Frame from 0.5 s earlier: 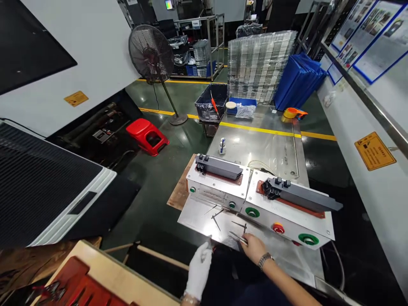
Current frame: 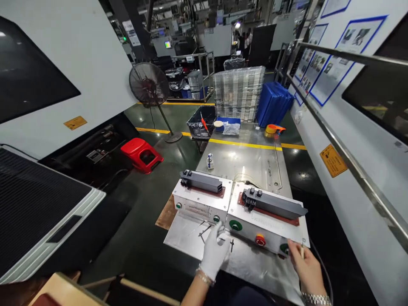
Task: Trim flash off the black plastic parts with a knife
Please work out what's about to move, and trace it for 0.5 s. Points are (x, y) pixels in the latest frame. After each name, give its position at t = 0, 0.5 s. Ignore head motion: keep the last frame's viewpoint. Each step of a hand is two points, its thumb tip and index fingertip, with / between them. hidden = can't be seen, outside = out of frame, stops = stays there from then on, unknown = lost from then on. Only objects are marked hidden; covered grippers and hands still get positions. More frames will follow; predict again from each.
thin trimming knife: (302, 252) (311, 237)
left hand: (227, 239)/(222, 224) (258, 207)/(246, 184)
right hand: (286, 240)/(287, 251) (298, 226)/(295, 225)

